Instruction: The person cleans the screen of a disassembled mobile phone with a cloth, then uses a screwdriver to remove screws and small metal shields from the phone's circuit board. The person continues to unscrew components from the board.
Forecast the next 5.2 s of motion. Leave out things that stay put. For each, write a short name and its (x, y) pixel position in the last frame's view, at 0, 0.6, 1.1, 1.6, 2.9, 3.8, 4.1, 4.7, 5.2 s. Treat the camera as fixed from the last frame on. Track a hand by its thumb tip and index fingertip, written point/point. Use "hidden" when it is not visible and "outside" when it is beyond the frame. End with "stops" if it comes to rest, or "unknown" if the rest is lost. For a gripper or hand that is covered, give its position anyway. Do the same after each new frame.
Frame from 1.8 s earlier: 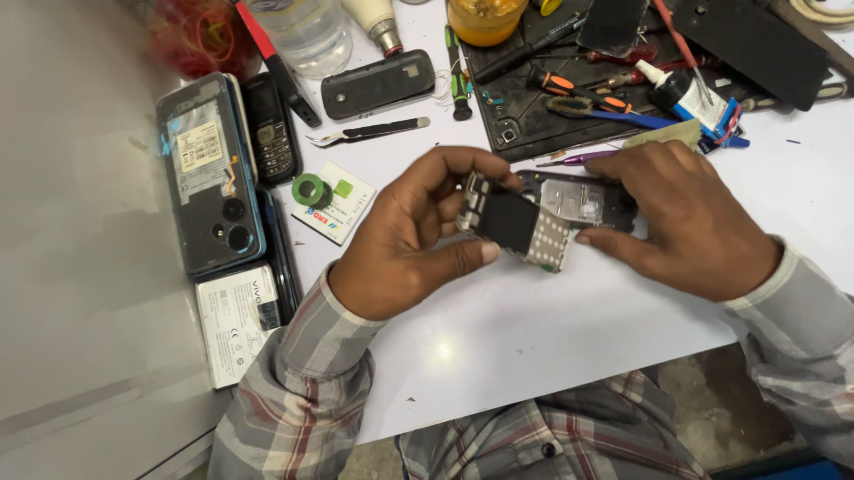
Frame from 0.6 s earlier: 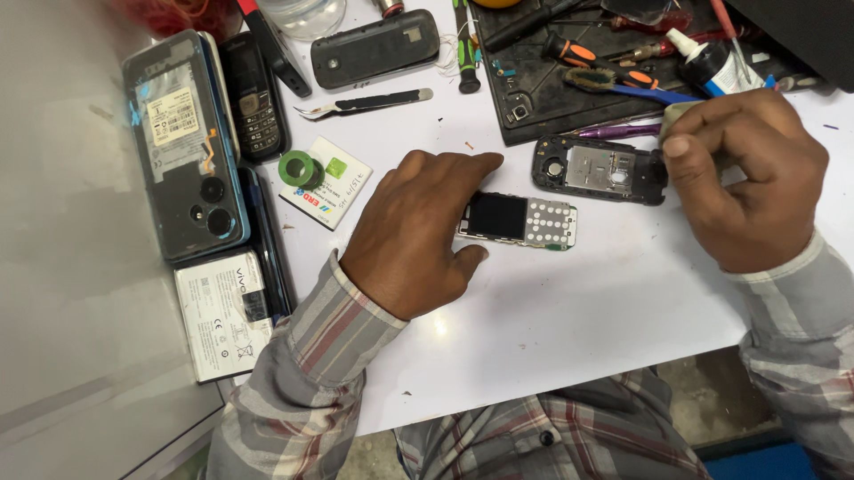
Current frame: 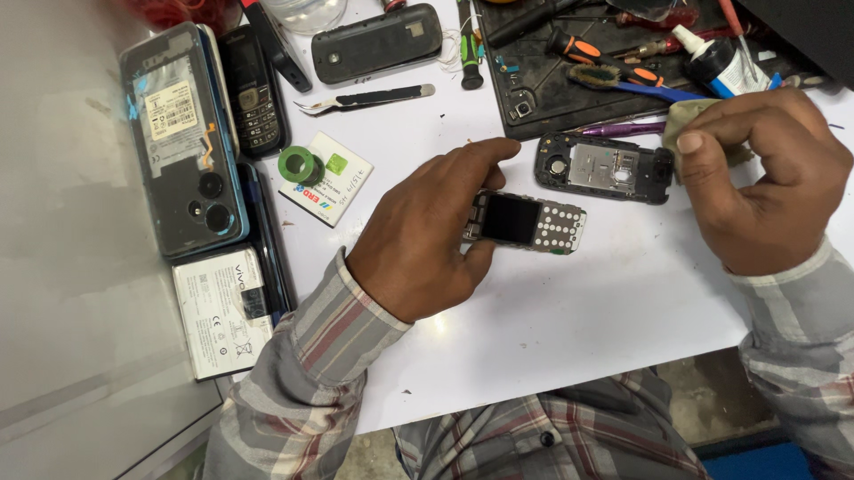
green phone circuit board with screen: (524, 221) (557, 222) (577, 206) (581, 206) (573, 212) (586, 210) (581, 209) (570, 211) (466, 156)
small square metal shield: hidden hidden hidden hidden hidden (603, 203) (596, 201) (588, 203) (478, 163)
left hand: (485, 240)/(509, 142) (508, 251)/(500, 119) (511, 243)/(504, 108) (517, 235)/(519, 130) (524, 228)/(515, 155) (515, 214)/(521, 158) (513, 209)/(518, 151) (542, 256)/(555, 155) (435, 132)/(492, 137)
right hand: (690, 143)/(698, 156) (566, 269)/(591, 180) (580, 253)/(616, 176) (586, 253)/(625, 174) (609, 269)/(595, 192) (679, 179)/(586, 239) (668, 185)/(598, 225) (647, 198)/(581, 223) (586, 216)/(593, 172)

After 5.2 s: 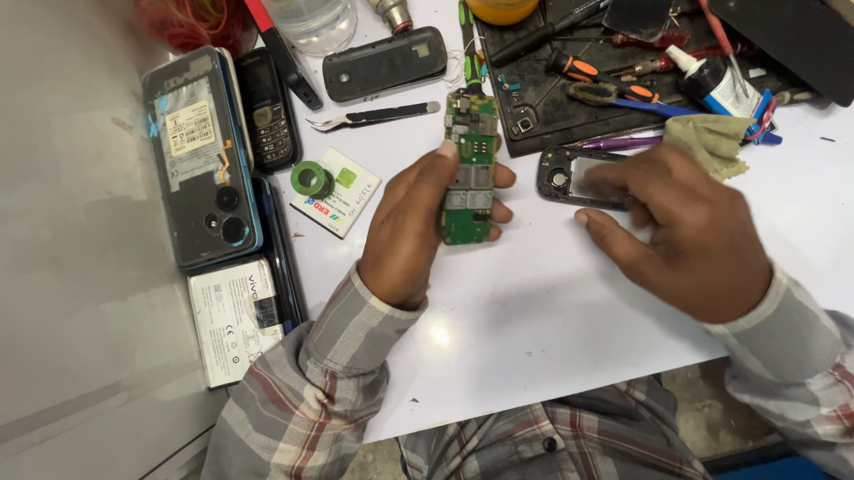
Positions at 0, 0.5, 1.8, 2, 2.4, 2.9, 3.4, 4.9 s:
green phone circuit board with screen: (470, 169) (450, 168) (498, 192) (502, 194) (505, 197) (507, 201) (510, 210) (507, 216)
black phone inner housing frame: (602, 179) (584, 201) (614, 193) stops
orange and black screwdriver: (621, 85) (621, 85) (719, 70) (641, 107) (626, 118) (614, 127) (601, 134) (693, 196)
small square metal shield: (482, 176) (459, 179) (507, 205) (506, 212) (510, 216) (509, 222) (509, 234) (503, 233)
left hand: (440, 146)/(495, 150) (409, 147)/(477, 150) (505, 233)/(518, 169) (520, 242)/(522, 177) (525, 236)/(528, 190) (528, 228)/(521, 183) (537, 238)/(528, 194) (544, 245)/(529, 207)
right hand: (587, 226)/(593, 184) (576, 236)/(575, 195) (706, 98)/(693, 93) (613, 140)/(613, 117) (600, 144)/(606, 132) (586, 145)/(596, 144) (584, 141)/(578, 157) (639, 207)/(653, 175)

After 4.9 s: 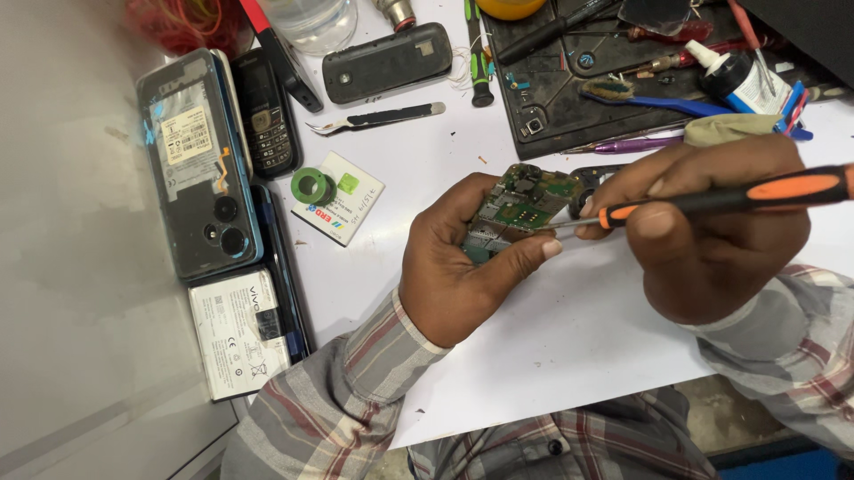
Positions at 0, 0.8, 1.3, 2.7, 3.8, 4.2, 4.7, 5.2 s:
orange and black screwdriver: (714, 201) (674, 145) (689, 171) (669, 146) (638, 140) (654, 148) (645, 151) (635, 144)
left hand: (554, 247)/(538, 208) (553, 244)/(535, 207) (550, 237)/(532, 202) (549, 235)/(531, 203) (542, 232)/(527, 205) (543, 226)/(523, 197) (545, 226)/(518, 208) (549, 225)/(520, 212)
right hand: (655, 212)/(669, 176) (643, 161)/(644, 149) (637, 179)/(656, 157) (632, 158)/(641, 155) (603, 152)/(602, 148) (613, 159)/(625, 156) (600, 167)/(614, 157) (616, 150)/(593, 167)

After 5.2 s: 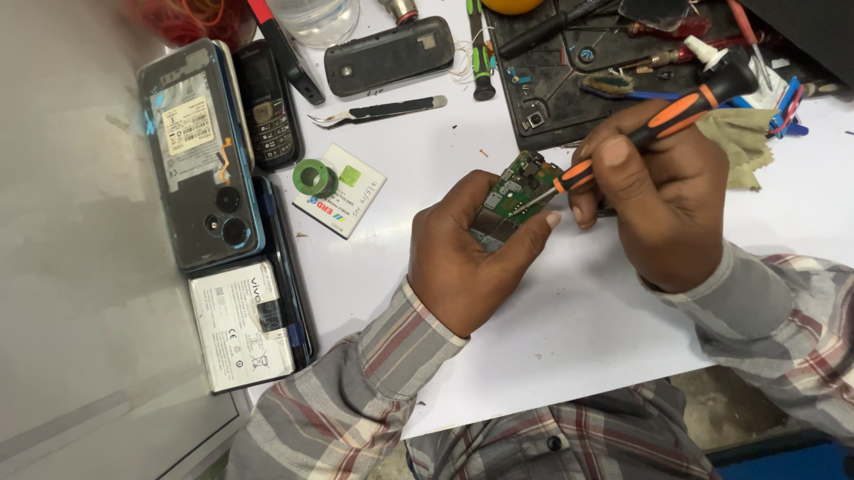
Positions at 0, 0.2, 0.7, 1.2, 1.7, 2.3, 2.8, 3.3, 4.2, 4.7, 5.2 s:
green phone circuit board with screen: (512, 205) (516, 208) (518, 204) (503, 185) (501, 182) (489, 219) (496, 238) stops
orange and black screwdriver: (634, 140) (629, 136) (644, 127) (613, 141) (569, 192) (648, 110) (570, 201) (630, 121) (689, 112) (670, 124) (609, 154)
small square metal shield: (504, 229) (503, 234) (512, 231) (511, 196) (513, 191) (583, 132) hidden hidden (481, 180) (494, 182) (497, 181)
left hand: (548, 220)/(519, 208) (552, 222)/(520, 212) (560, 226)/(528, 206) (479, 193)/(517, 167) (488, 204)/(513, 154) (500, 219)/(478, 200) (520, 205)/(529, 182) (470, 187)/(473, 151) (475, 184)/(466, 180) (483, 194)/(484, 176) (486, 192)/(488, 177)
right hand: (615, 146)/(592, 163) (609, 142)/(589, 165) (637, 124)/(609, 159) (569, 174)/(574, 153) (538, 215)/(549, 197) (605, 137)/(610, 131) (544, 214)/(540, 189) (593, 142)/(604, 145) (659, 120)/(613, 145) (644, 119)/(618, 112) (578, 163)/(582, 146)

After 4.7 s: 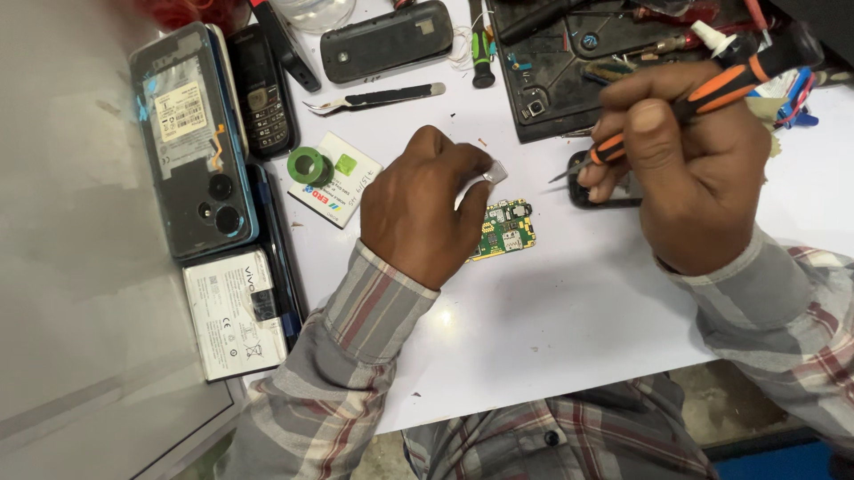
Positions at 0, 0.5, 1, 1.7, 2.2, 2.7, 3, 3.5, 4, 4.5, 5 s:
orange and black screwdriver: (674, 115) (612, 145) (603, 153) (601, 141) (602, 144) (603, 146) (599, 157) (597, 150) (628, 120) (624, 127) (615, 142)
small square metal shield: (494, 173) (498, 172) (501, 172) (499, 170) (502, 171) (505, 171) (505, 172) (502, 167) (508, 183) (513, 181) (505, 171)
left hand: (483, 185)/(484, 167) (486, 184)/(488, 168) (491, 185)/(493, 169) (488, 183)/(488, 171) (490, 184)/(491, 171) (492, 182)/(492, 169) (494, 183)/(493, 172) (494, 178)/(495, 164) (495, 188)/(490, 183) (507, 182)/(487, 185) (502, 174)/(479, 186)
right hand: (647, 109)/(621, 102) (579, 155)/(585, 137) (567, 165)/(577, 142) (561, 155)/(570, 137) (568, 157)/(576, 137) (567, 163)/(580, 142) (568, 182)/(568, 154) (553, 166)/(549, 147) (582, 132)/(594, 123) (582, 133)/(596, 118) (575, 152)/(591, 134)

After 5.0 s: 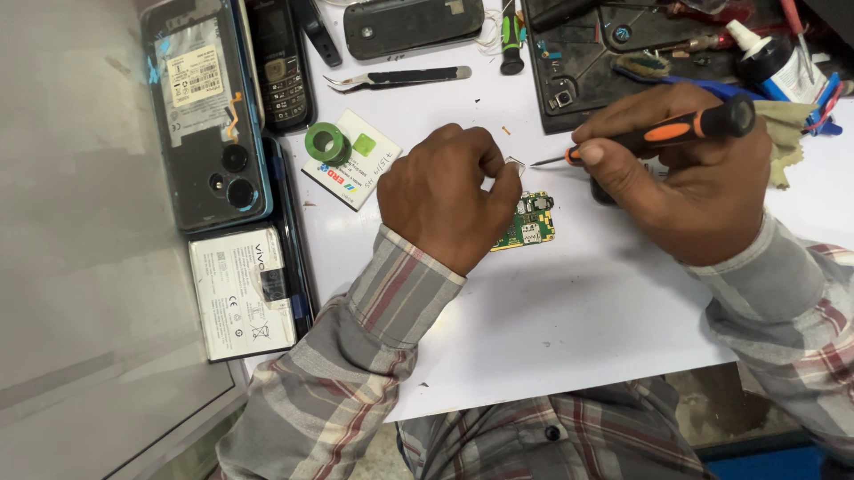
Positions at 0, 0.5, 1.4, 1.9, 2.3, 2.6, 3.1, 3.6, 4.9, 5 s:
orange and black screwdriver: (632, 141) (617, 154) (606, 161) (590, 167) (658, 100) (630, 79) (641, 76) (632, 78) (602, 101) (647, 89)
small square metal shield: (515, 165) (510, 172) (510, 172) (509, 172) (505, 164) (519, 162) (519, 157) (529, 152) (539, 159) (544, 154)
left hand: (512, 168)/(488, 179) (496, 180)/(486, 177) (493, 183)/(488, 177) (492, 178)/(488, 176) (500, 172)/(489, 150) (509, 170)/(503, 166) (516, 170)/(492, 166) (526, 160)/(519, 155) (534, 164)/(530, 164) (534, 164)/(529, 166)
right hand: (592, 149)/(609, 132) (568, 161)/(582, 143) (566, 167)/(575, 151) (557, 176)/(554, 156) (613, 103)/(620, 96) (623, 98)/(653, 40) (622, 98)/(604, 91) (618, 100)/(598, 95) (595, 110)/(598, 110) (609, 97)/(617, 92)

